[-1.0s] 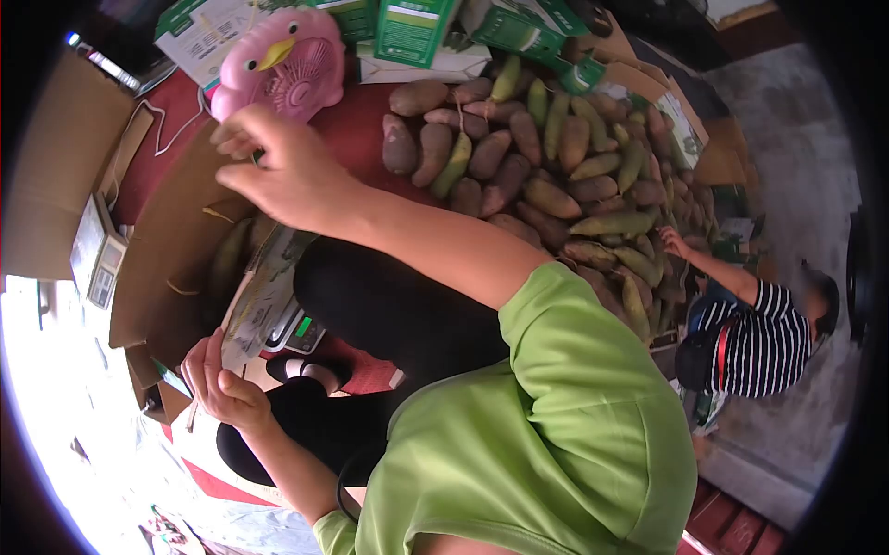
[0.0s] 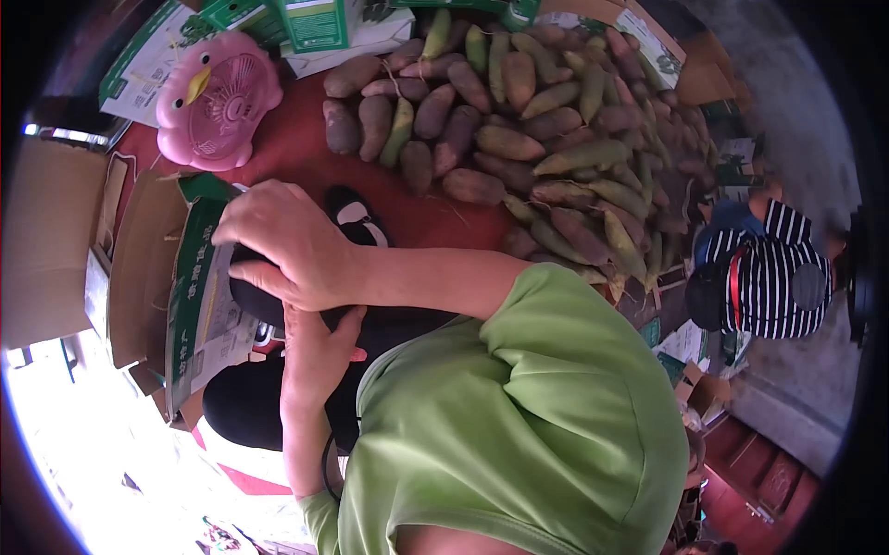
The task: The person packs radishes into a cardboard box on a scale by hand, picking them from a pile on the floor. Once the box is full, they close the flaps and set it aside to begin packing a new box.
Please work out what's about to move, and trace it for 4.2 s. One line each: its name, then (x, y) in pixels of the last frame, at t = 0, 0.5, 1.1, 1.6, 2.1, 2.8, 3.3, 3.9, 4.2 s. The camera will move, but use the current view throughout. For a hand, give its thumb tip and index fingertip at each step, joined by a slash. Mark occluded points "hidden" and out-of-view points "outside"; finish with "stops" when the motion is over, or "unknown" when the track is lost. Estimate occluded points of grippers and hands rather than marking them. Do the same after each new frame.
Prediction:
long curved green radish: (583, 155) (583, 155) (583, 155) (583, 155) (583, 155) (578, 146) (443, 98) (123, 243) (174, 309)
left hand: (347, 310)/(325, 259) (333, 296)/(349, 260) (379, 297)/(365, 238) (329, 330)/(325, 284) (228, 370)/(223, 357) (189, 376)/(168, 365) (182, 360)/(173, 350) stops
right hand: (244, 279)/(221, 241) (260, 340)/(239, 317) (303, 242)/(292, 218) (448, 156)/(442, 150) (545, 172)/(542, 163) (549, 152)/(540, 142) (457, 89)/(457, 57) (112, 253)/(105, 234) (199, 192)/(193, 168)

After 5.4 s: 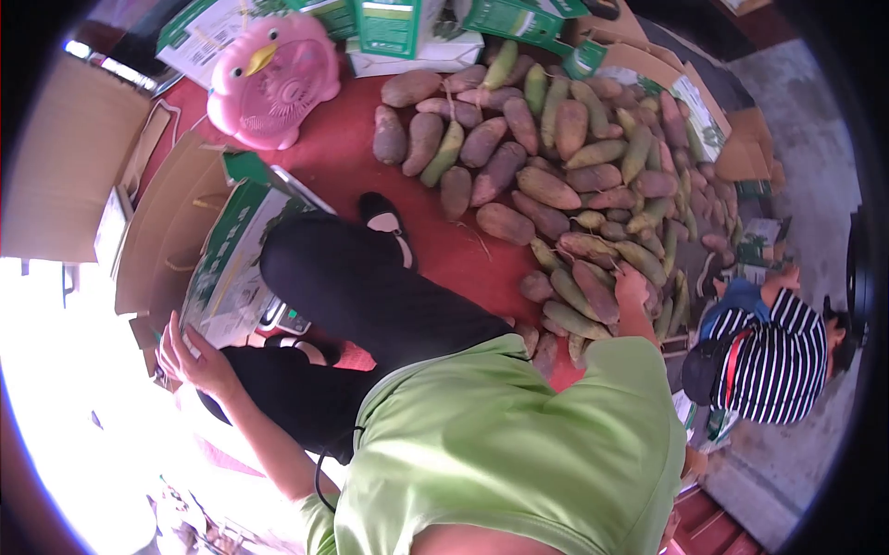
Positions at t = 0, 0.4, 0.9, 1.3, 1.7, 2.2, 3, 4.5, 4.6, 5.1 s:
yellow-green radish with thin root: (643, 291) (632, 283) (536, 205) (334, 133) (247, 170) (492, 210) hidden hidden hidden hidden
left hand: (185, 326)/(173, 314) (184, 329)/(172, 317) (183, 331)/(173, 320) (182, 332)/(177, 325) (179, 340)/(173, 331) (178, 339)/(174, 331) (186, 344)/(177, 336) (152, 340)/(171, 337) stops
right hand: (617, 274)/(621, 267) (621, 267)/(622, 267) (560, 180)/(559, 181) (430, 42)/(411, 46) (351, 21)/(331, 34) (527, 159)/(523, 161) (369, 123)/(372, 118) (254, 146)/(251, 142) (253, 147)/(252, 146) (249, 159)/(248, 161)

